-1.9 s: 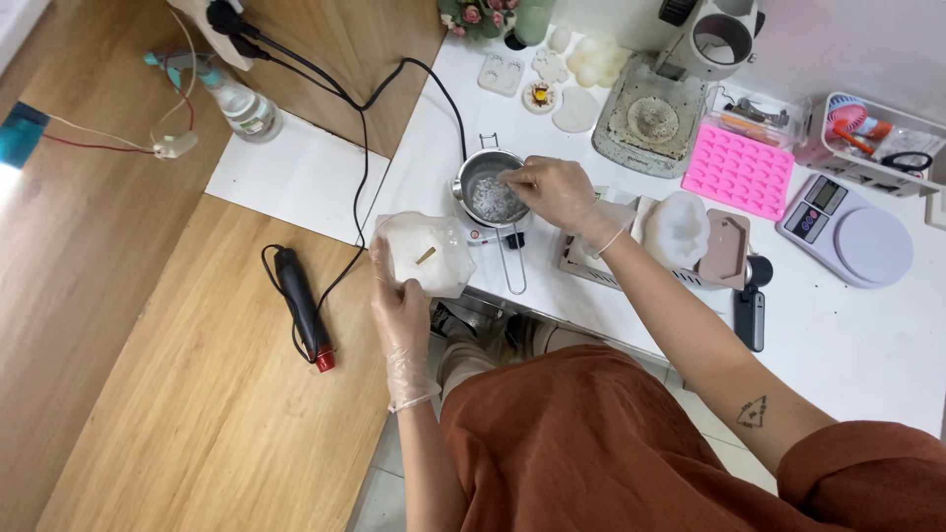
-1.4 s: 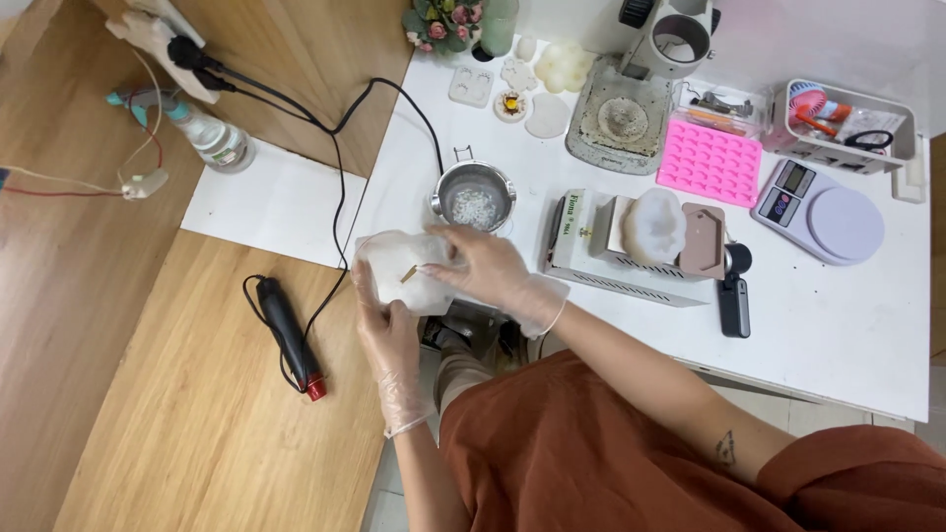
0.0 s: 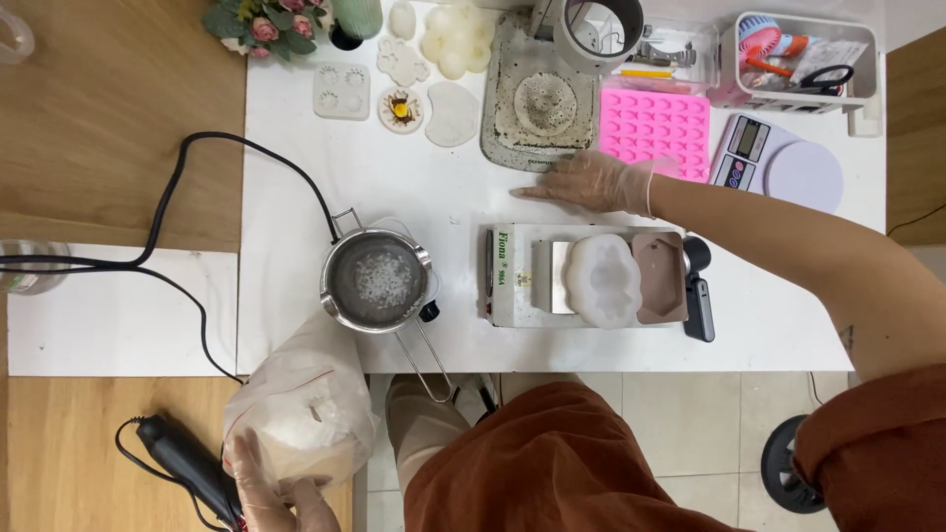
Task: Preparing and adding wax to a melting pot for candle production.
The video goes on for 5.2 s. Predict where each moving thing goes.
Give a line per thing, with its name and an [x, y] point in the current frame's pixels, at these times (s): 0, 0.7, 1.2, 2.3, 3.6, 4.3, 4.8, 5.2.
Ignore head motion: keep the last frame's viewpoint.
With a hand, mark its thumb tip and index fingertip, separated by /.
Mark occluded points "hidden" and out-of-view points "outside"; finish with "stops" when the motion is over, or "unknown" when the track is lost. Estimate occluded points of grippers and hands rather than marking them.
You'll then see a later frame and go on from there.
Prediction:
clear plastic bag of white wax pellets: [300, 411] [299, 404] [302, 410] [314, 457] outside [308, 474] [308, 450] [305, 436]
small gold spoon: [313, 412] [313, 412] [313, 412] [313, 412] [310, 459] [340, 392] [365, 368] [412, 291]
left hand: [287, 483]/[234, 440] [290, 473]/[237, 429] [290, 480]/[230, 439] [318, 482]/[239, 462] outside [298, 514]/[275, 497] [307, 481]/[230, 463] [295, 473]/[223, 447]
right hand: [561, 196]/[515, 188] [591, 188]/[547, 179] [592, 190]/[539, 182] [340, 453]/[331, 400] [320, 451]/[318, 440] [375, 350]/[359, 367] [398, 329]/[384, 346] [455, 267]/[437, 273]

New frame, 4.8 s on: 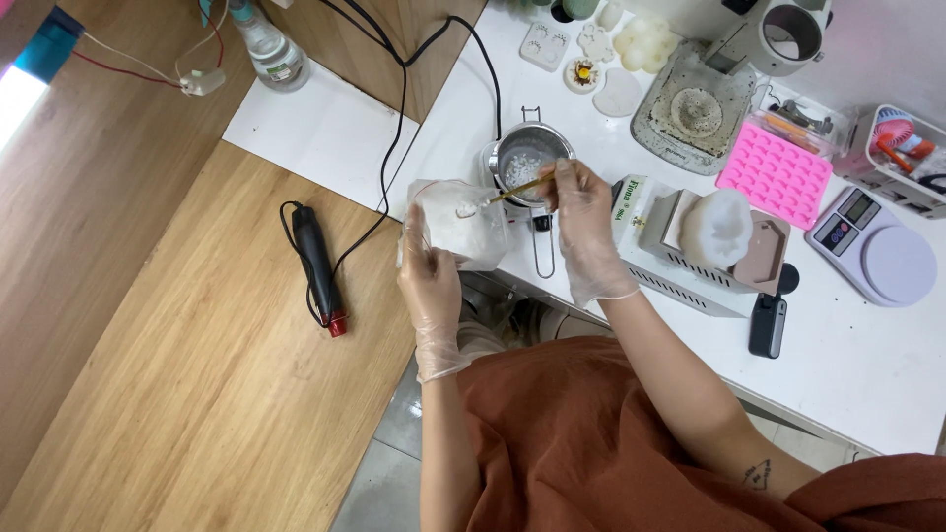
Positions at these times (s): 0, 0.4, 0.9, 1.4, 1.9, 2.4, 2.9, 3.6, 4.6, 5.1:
small gold spoon: [520, 188] [578, 149] [544, 169] [478, 249] [458, 246] [458, 244] [457, 244] [464, 251] stops
left hand: [440, 252]/[410, 201] [436, 242]/[404, 195] [437, 252]/[406, 201] [416, 153]/[399, 143] [479, 202]/[473, 201] [479, 201]/[476, 199] [480, 195]/[476, 196] [482, 186]/[480, 194] [478, 188]/[474, 194] [539, 148]/[531, 142]
right hand: [561, 164]/[543, 176] [622, 134]/[601, 142] [601, 166]/[585, 164] [500, 272]/[487, 254] [484, 270]/[473, 255] [483, 265]/[474, 256] [480, 268]/[471, 255] [489, 273]/[478, 257] [493, 275]/[481, 258] [499, 278]/[488, 259]

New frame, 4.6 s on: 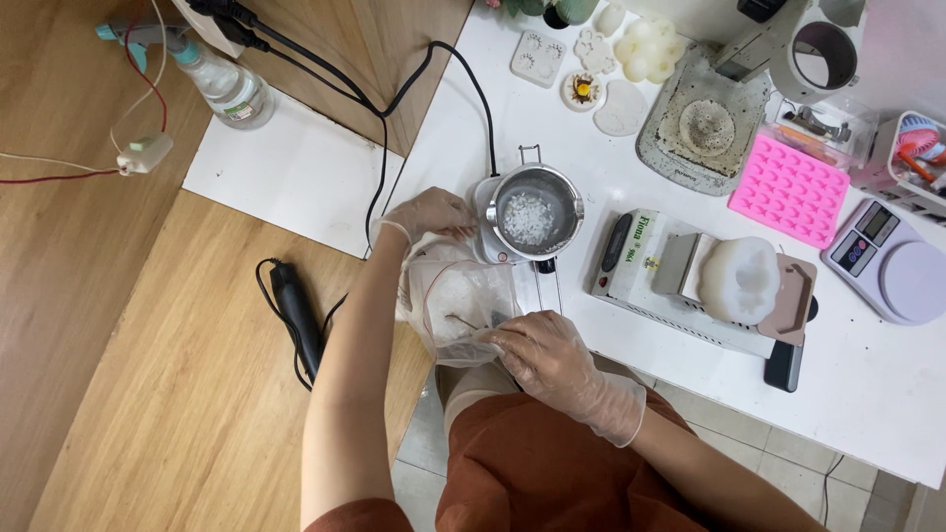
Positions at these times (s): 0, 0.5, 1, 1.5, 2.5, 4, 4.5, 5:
clear plastic bag of white wax pellets: [458, 301] [475, 309] [493, 319] [470, 309] [464, 299] [457, 304] [462, 302] [466, 306]
small gold spoon: [470, 324] [476, 326] [498, 330] [488, 288] [543, 244] [484, 283] [507, 280] [578, 200]
left hand: [475, 220]/[471, 225] [548, 202]/[539, 194] [543, 218]/[531, 209] [463, 355]/[439, 308] [453, 331]/[417, 274] [456, 343]/[420, 282] stops
right hand: [501, 352]/[488, 335] [508, 354]/[495, 335] [519, 339]/[509, 327] [504, 278]/[497, 280] [605, 222]/[582, 229] [526, 258]/[508, 264] [565, 247]/[545, 254] [614, 193]/[599, 192]

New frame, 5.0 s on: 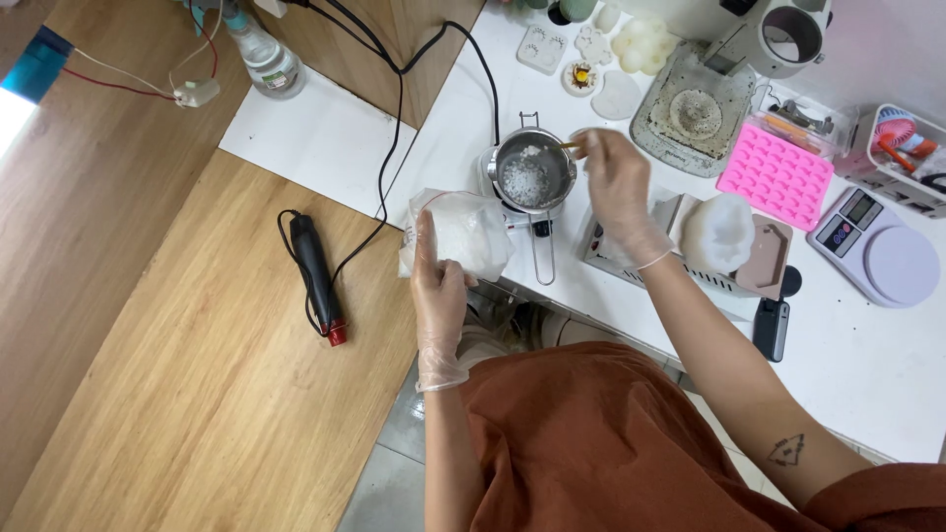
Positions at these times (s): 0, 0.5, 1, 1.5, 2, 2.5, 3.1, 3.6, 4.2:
clear plastic bag of white wax pellets: [458, 235] [458, 234] [453, 242] [463, 241] [468, 243] [470, 243] [462, 242] [465, 246] [471, 249]
small gold spoon: [559, 146] [528, 191] [478, 233] [497, 226] [578, 162] [575, 162] [479, 236] [482, 236] [551, 178]
left hand: [451, 266]/[419, 209] [449, 270]/[416, 212] [454, 276]/[426, 217] [459, 273]/[424, 216] [459, 274]/[426, 218] [460, 274]/[426, 215] [464, 277]/[438, 218] stops
right hand: [588, 137]/[577, 140] [578, 175]/[562, 181] [498, 214]/[486, 225] [536, 199]/[520, 208] [622, 143]/[601, 154] [602, 158]/[596, 156] [499, 221]/[490, 229] [519, 212]/[503, 223] [607, 158]/[585, 169]

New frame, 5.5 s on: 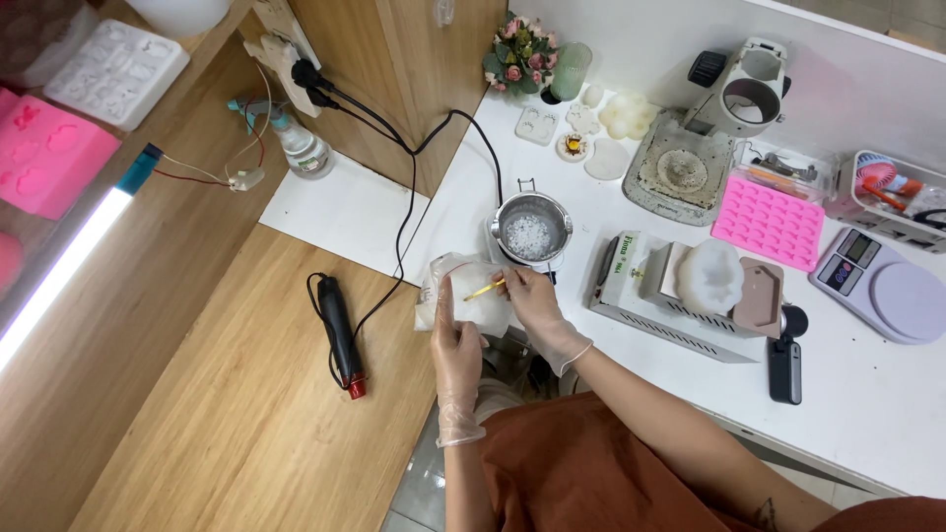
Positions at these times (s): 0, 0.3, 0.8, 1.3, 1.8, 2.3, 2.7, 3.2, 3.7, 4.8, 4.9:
small gold spoon: [486, 288] [491, 282] [534, 242] [553, 230] [487, 289] [490, 285] [498, 280] [551, 213] [533, 236] [497, 280] [508, 269]
right hand: [505, 270]/[493, 281] [523, 257]/[510, 269] [582, 221]/[563, 232] [567, 237]/[568, 232] [504, 277]/[499, 279] [521, 263]/[508, 272] [532, 254]/[520, 265] [593, 191]/[577, 204] [571, 229]/[563, 230] [535, 255]/[523, 266] [550, 243]/[535, 254]

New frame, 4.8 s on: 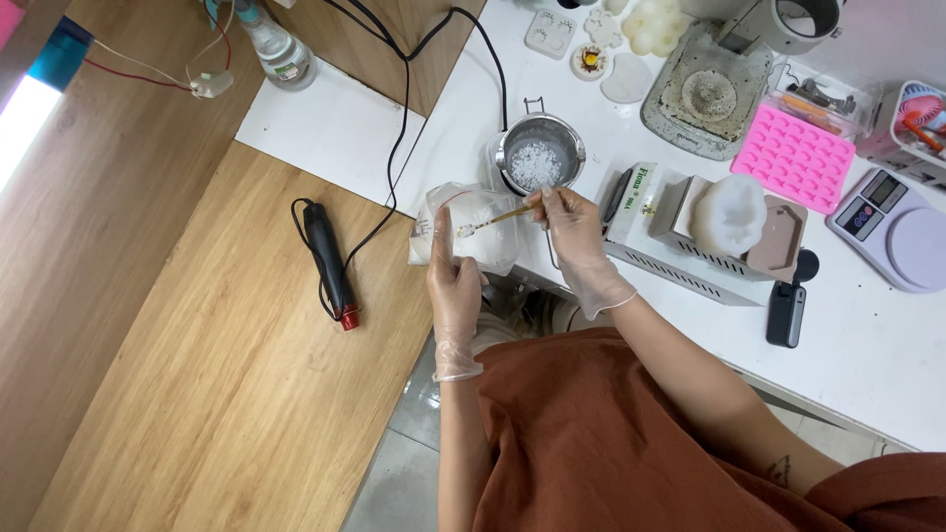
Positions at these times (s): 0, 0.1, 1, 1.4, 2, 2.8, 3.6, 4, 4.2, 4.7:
small gold spoon: [501, 217] [513, 205] [537, 188] [487, 236] [503, 217] [563, 164] [479, 230] [498, 220] [516, 212] [571, 142]
right hand: [545, 191]/[530, 203] [562, 178]/[545, 190] [586, 167]/[573, 170] [508, 214]/[500, 229] [544, 187]/[528, 202] [578, 176]/[580, 172] [502, 208]/[489, 222] [537, 192]/[519, 208] [562, 179]/[544, 191] [613, 123]/[595, 134]

